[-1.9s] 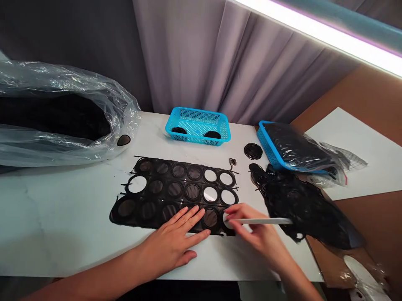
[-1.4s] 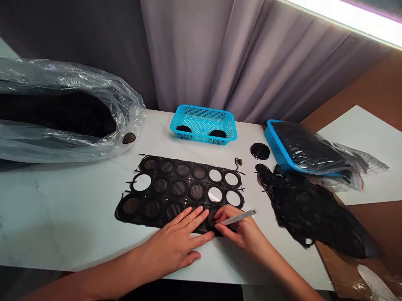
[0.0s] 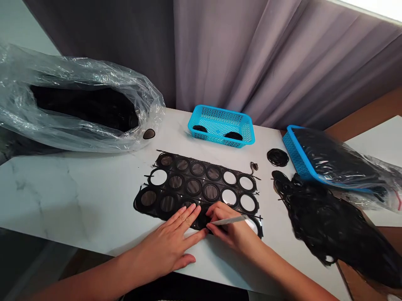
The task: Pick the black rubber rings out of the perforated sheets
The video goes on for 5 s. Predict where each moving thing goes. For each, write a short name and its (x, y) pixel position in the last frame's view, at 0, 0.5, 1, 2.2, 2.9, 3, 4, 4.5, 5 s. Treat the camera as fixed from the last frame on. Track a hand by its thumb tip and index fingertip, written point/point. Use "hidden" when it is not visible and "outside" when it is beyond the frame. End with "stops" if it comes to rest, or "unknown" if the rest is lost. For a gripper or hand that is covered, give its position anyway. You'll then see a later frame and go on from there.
white pick tool: (229, 221) (240, 186) (229, 188) (231, 166) (224, 186) (242, 163) (210, 162) (234, 155) (367, 233)
black rubber disc: (213, 174) (213, 174) (213, 174) (213, 170) (213, 170) (226, 160) hidden hidden hidden
black rubber disc: (197, 169) (197, 169) (197, 169) (197, 169) hidden hidden (195, 168) (212, 161) hidden
left hand: (195, 257)/(210, 230) (198, 225)/(207, 205) (197, 222)/(211, 203) (205, 197)/(213, 179) (204, 197)/(213, 181) (204, 197)/(213, 181) (191, 198)/(198, 179) (190, 197)/(198, 179) (186, 192)/(190, 174)
right hand: (208, 225)/(213, 233) (223, 182)/(221, 186) (212, 193)/(218, 201) (215, 172)/(218, 178) (218, 173)/(214, 176) (231, 160)/(228, 163) (196, 169)/(198, 174) (217, 156)/(215, 161) (333, 214)/(336, 221)

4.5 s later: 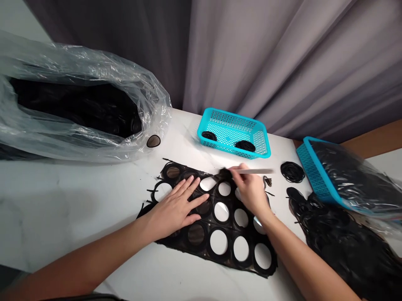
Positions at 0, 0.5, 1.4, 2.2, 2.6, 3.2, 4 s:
white pick tool: (252, 171) outside (221, 201) (225, 238) (221, 239) (234, 228) (194, 228)
black rubber disc: (196, 234) (196, 234) (196, 234) (196, 239) (195, 241) (209, 218) hidden
black rubber disc: hidden (173, 230) (173, 230) (173, 230) (173, 230) (173, 230) (167, 239)
left hand: (200, 216)/(209, 195) (197, 213)/(201, 190) (190, 243)/(201, 221) (187, 282)/(198, 254) (185, 285)/(197, 258) (183, 283)/(197, 257) (164, 279)/(174, 251)
right hand: (232, 171)/(229, 176) (374, 255)/(374, 263) (204, 210)/(208, 216) (201, 243)/(199, 249) (199, 247)/(206, 257) (218, 221)/(213, 224) (174, 241)/(181, 249)

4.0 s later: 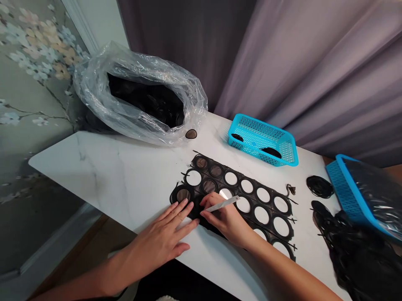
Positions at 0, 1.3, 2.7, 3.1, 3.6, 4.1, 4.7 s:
white pick tool: (221, 204) (202, 194) (233, 182) (228, 181) (227, 182) (255, 158) (232, 164)
black rubber disc: (209, 186) (209, 186) (208, 185) (208, 183) (208, 184) (231, 162) hidden
left hand: (189, 242)/(200, 221) (176, 228)/(181, 211) (189, 207)/(194, 200) (194, 209)/(205, 195) (195, 207)/(206, 195) (196, 209)/(206, 197) (206, 192)/(212, 178)
right hand: (203, 210)/(209, 218) (185, 203)/(189, 207) (216, 182)/(215, 187) (211, 187)/(213, 193) (210, 187)/(213, 193) (233, 159)/(233, 165) (218, 169)/(219, 174)

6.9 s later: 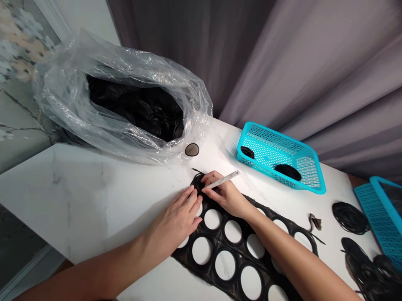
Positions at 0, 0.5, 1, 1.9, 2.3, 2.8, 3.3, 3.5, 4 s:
white pick tool: (222, 181) (225, 180) outside (357, 255) (322, 278) outside outside outside outside
black rubber disc: (200, 184) (209, 174) hidden hidden hidden hidden hidden hidden hidden
thin black rubber ring: hidden hidden hidden (317, 235) (311, 234) (324, 270) (319, 269) stops
left hand: (201, 214)/(201, 198) (200, 209)/(202, 198) (202, 197)/(203, 192) (281, 250)/(303, 242) (283, 253)/(301, 243) (284, 290)/(305, 280) stops
right hand: (204, 188)/(206, 192) (210, 176)/(210, 183) outside (323, 243)/(322, 251) (320, 245)/(310, 243) (334, 279)/(330, 288) (323, 282)/(316, 285) (323, 282)/(317, 287) (322, 286)/(323, 298)

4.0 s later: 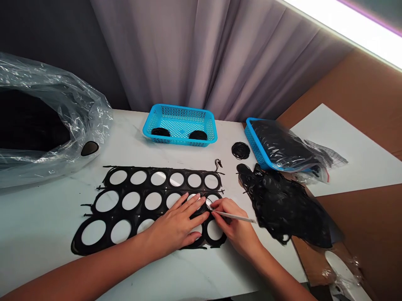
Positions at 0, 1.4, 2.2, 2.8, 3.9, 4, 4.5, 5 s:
white pick tool: (234, 217) (238, 215) (239, 224) (241, 212) (245, 246) (244, 247) (234, 269) (247, 217)
thin black rubber ring: (213, 203) (214, 204) (220, 196) (217, 226) hidden hidden hidden hidden
thin black rubber ring: hidden hidden hidden hidden (216, 232) (216, 232) (219, 229) (217, 213)
left hand: (198, 232)/(209, 216) (199, 231)/(210, 216) (199, 231)/(210, 216) (212, 225)/(219, 198) (199, 263)/(214, 246) (199, 264)/(213, 247) (196, 263)/(212, 247) (185, 270)/(203, 250)
right hand: (215, 212)/(215, 219) (216, 210)/(218, 217) (229, 200)/(224, 202) (224, 219)/(229, 224) (220, 242)/(222, 251) (220, 243)/(222, 253) (217, 250)/(212, 256) (220, 218)/(222, 224)

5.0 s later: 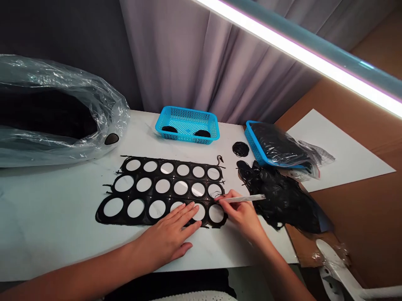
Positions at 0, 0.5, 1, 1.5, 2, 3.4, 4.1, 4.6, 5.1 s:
white pick tool: (243, 198) (221, 221) (215, 253) (249, 183) (222, 189) (217, 191) (236, 163) (227, 160) (214, 169)
thin black rubber ring: (217, 196) (199, 212) (199, 213) (228, 176) (202, 201) hidden hidden hidden hidden
thin black rubber ring: hidden hidden hidden hidden hidden (196, 189) (215, 170) (210, 168) (197, 172)
left hand: (189, 241)/(205, 225) (183, 244)/(198, 227) (181, 244)/(196, 228) (181, 245)/(196, 228) (200, 200)/(204, 182) (187, 218)/(195, 200) (186, 218)/(194, 203) (192, 198)/(197, 180) (192, 199)/(196, 181)
right hand: (220, 199)/(222, 205) (199, 222)/(204, 230) (200, 229)/(194, 236) (226, 178)/(227, 183) (208, 195)/(214, 198) (200, 193)/(204, 199) (222, 162)/(221, 166) (211, 163)/(215, 167) (199, 175)/(200, 178)

